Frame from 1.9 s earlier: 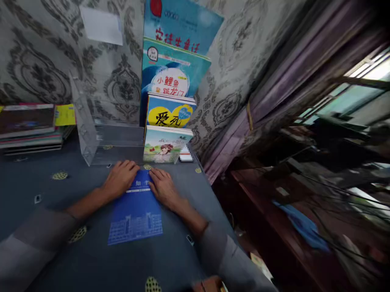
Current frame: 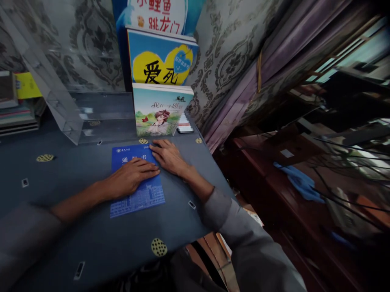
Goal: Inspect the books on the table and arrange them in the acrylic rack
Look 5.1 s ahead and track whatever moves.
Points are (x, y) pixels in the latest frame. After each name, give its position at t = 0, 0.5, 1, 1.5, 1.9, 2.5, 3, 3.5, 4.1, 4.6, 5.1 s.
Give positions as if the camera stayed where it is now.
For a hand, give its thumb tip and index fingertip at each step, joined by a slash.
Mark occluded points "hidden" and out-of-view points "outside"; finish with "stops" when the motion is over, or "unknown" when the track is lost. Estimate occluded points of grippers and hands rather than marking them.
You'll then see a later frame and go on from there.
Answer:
left hand: (142, 176)/(161, 175) (138, 187)/(156, 187) (108, 152)/(121, 146) (112, 155)/(122, 149) (117, 161)/(124, 154) (117, 161)/(124, 153) (116, 156)/(123, 149) (117, 153)/(125, 147) (120, 153)/(130, 147) (124, 152)/(131, 145) (135, 157)/(142, 150)
right hand: (152, 153)/(148, 147) (148, 158)/(147, 147) (122, 164)/(118, 156) (114, 221)/(105, 214) (135, 209)/(128, 202) (148, 211)/(141, 187) (146, 195)/(140, 182) (139, 185)/(134, 174) (144, 149)/(143, 142) (145, 149)/(144, 141) (148, 146)/(144, 141)

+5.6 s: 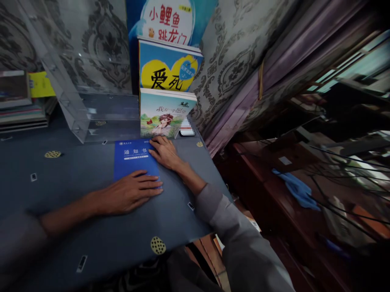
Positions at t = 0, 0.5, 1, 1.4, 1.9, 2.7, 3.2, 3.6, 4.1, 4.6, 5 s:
blue notice booklet: (136, 167) (136, 167) (136, 167) (136, 167) (136, 167) (136, 167) (136, 167) (136, 167) (135, 165) (133, 167) (136, 184)
left hand: (150, 200)/(165, 197) (117, 150)/(126, 147) (118, 154)/(127, 149) (119, 155)/(127, 149) (118, 155)/(126, 148) (117, 153)/(121, 146) (119, 154)/(121, 146) (118, 150)/(122, 142) (128, 168)/(131, 166) (105, 164)/(121, 157) (108, 181)/(130, 175)
right hand: (149, 150)/(148, 142) (132, 161)/(128, 153) (126, 199)/(119, 194) (143, 177)/(140, 171) (151, 167)/(149, 159) (146, 156)/(145, 148) (143, 172)/(146, 156) (140, 179)/(143, 160) (141, 180)/(150, 151) (161, 154)/(153, 152) (156, 171)/(149, 170)

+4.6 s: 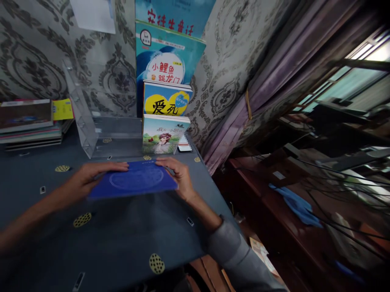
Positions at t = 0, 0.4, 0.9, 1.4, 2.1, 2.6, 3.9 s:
blue notice booklet: (135, 179) (137, 197) stops
left hand: (111, 176)/(125, 170) (111, 194)/(131, 188) (146, 176)/(156, 170) (121, 181)/(128, 171) (121, 181)/(127, 170) (123, 185)/(132, 176) (120, 249)/(136, 209)
right hand: (160, 168)/(154, 166) (156, 185)/(149, 184) (150, 192)/(148, 184) (147, 188)/(145, 176) (115, 232)/(108, 222) (156, 238)/(146, 227) (153, 237)/(145, 225)

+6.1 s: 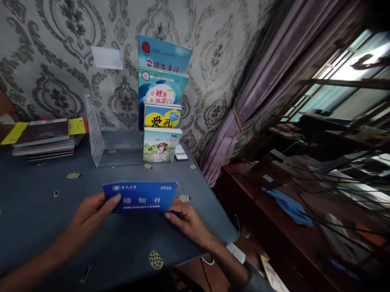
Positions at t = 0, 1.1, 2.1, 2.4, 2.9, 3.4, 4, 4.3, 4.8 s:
blue notice booklet: (140, 199) (142, 195) (143, 191) (142, 187) stops
left hand: (121, 195)/(118, 212) (138, 192)/(138, 177) (137, 183)/(139, 176) (136, 183)/(139, 175) (137, 183)/(138, 175) (139, 184)/(139, 177) (150, 176)/(149, 165) (134, 175)/(133, 165) (133, 176)/(134, 168)
right hand: (164, 214)/(160, 219) (155, 195)/(153, 186) (147, 224)/(137, 194) (148, 217)/(138, 194) (145, 210)/(140, 193) (154, 170)/(152, 165) (153, 170)/(153, 165) (152, 170)/(153, 164) (149, 183)/(151, 172)

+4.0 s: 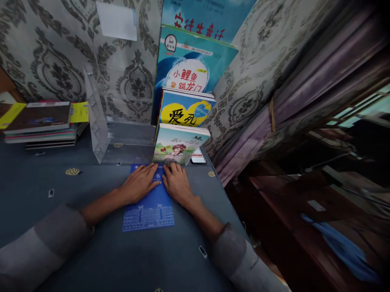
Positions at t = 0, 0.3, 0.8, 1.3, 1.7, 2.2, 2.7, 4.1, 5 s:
left hand: (159, 181)/(158, 167) (139, 179)/(140, 165) (138, 180)/(141, 168) (138, 180)/(141, 169) (138, 188)/(143, 172) (159, 191)/(164, 174) (160, 187)/(165, 173) (156, 225)/(164, 222) (140, 185)/(139, 173)
right hand: (162, 175)/(162, 166) (162, 174)/(162, 166) (157, 191)/(160, 176) (150, 226)/(156, 193) (150, 229)/(157, 192) (150, 228)/(156, 193) (158, 209)/(159, 188) (161, 197)/(158, 184) (155, 214)/(156, 192)

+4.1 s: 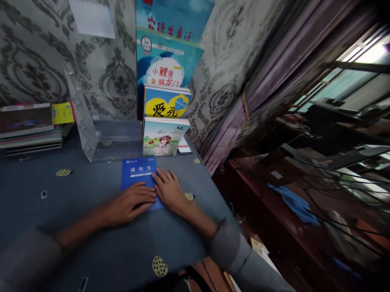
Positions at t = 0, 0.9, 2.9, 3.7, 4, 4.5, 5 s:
blue notice booklet: (140, 184) (140, 187) (163, 125) (164, 136) stops
left hand: (151, 207)/(158, 204) (133, 174)/(131, 166) unknown
right hand: (154, 185)/(150, 175) (150, 199)/(149, 181) (179, 135)/(178, 137) (178, 140)/(178, 139) (178, 141)/(177, 139) (178, 142)/(178, 131) (176, 144)/(177, 130)

